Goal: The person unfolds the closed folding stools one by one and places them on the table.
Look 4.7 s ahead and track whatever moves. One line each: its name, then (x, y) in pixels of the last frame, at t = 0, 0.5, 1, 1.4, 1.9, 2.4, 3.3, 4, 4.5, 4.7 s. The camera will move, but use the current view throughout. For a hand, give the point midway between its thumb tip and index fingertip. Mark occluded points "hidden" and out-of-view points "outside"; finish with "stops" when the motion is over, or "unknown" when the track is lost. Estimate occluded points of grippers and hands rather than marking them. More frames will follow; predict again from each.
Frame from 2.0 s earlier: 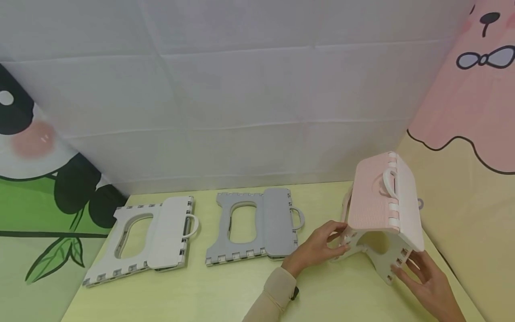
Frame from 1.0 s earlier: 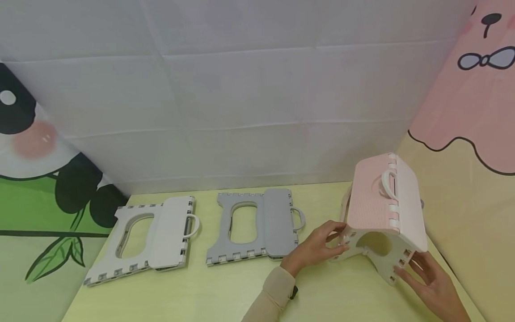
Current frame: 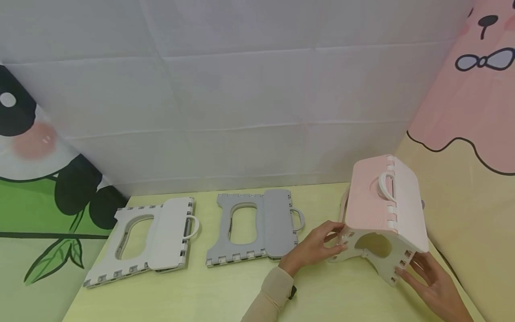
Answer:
left hand: (338, 238) (338, 237) (339, 236) (337, 234) (334, 231) (332, 227) (339, 222) (350, 223) (358, 225) (359, 226)
right hand: (394, 253) (392, 254) (390, 255) (390, 254) (400, 254) (409, 253) (420, 246) (409, 242) (403, 242) (401, 241)

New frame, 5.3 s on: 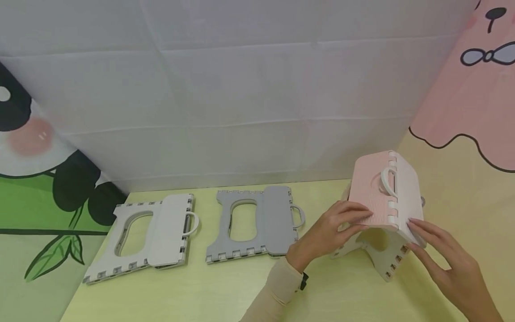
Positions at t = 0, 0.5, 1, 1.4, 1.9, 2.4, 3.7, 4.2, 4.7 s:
right hand: (404, 239) (404, 239) (406, 240) (406, 240) (406, 238) (406, 235) (407, 231) stops

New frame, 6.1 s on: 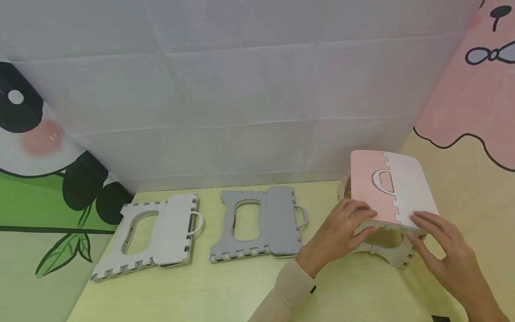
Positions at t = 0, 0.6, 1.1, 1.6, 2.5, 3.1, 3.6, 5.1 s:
left hand: (368, 221) (360, 220) (351, 220) (341, 221) (318, 220) (302, 222) (292, 224) (266, 229)
right hand: (404, 229) (395, 229) (381, 229) (364, 229) (340, 229) (327, 229) (316, 232) (307, 224)

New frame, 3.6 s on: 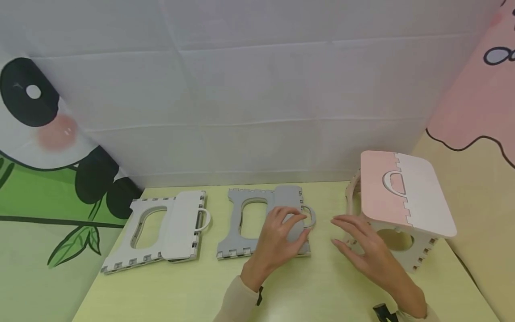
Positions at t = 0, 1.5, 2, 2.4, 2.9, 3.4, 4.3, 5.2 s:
left hand: (300, 223) (274, 228) (268, 230) (263, 232) (261, 236) (260, 244) stops
right hand: (325, 232) (315, 225) (315, 222) (314, 220) (311, 219) (309, 219) (304, 218) (304, 215)

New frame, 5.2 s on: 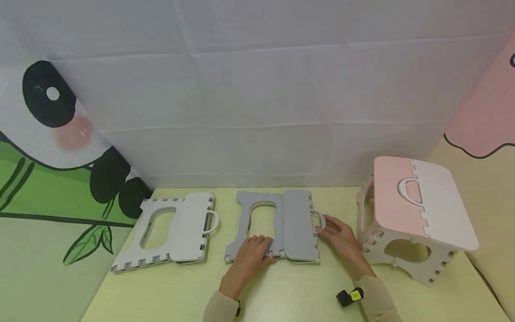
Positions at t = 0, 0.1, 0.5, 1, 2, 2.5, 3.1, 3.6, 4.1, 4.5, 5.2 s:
gray folding stool: (278, 225) (278, 225) (279, 225) (279, 225) (281, 223) (280, 222) (283, 220) (286, 218) (289, 216) (291, 215) (293, 212)
left hand: (266, 249) (266, 250) (266, 249) (266, 249) (268, 248) (268, 248) (271, 246) (274, 246) (276, 244) (278, 244) (281, 243)
right hand: (313, 221) (313, 221) (313, 221) (313, 219) (316, 212) (316, 209) (318, 203) (321, 200) (323, 197) (324, 194) (325, 190)

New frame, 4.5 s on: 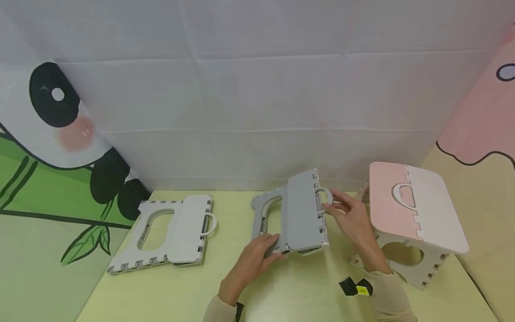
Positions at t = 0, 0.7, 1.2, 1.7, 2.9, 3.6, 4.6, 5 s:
gray folding stool: (288, 216) (291, 214) (293, 212) (295, 210) (295, 206) (295, 204) stops
left hand: (275, 245) (279, 245) (280, 243) (282, 242) (286, 240) stops
right hand: (321, 197) (322, 192) (321, 188) (318, 184) (308, 176) (301, 173) (294, 171) (290, 171)

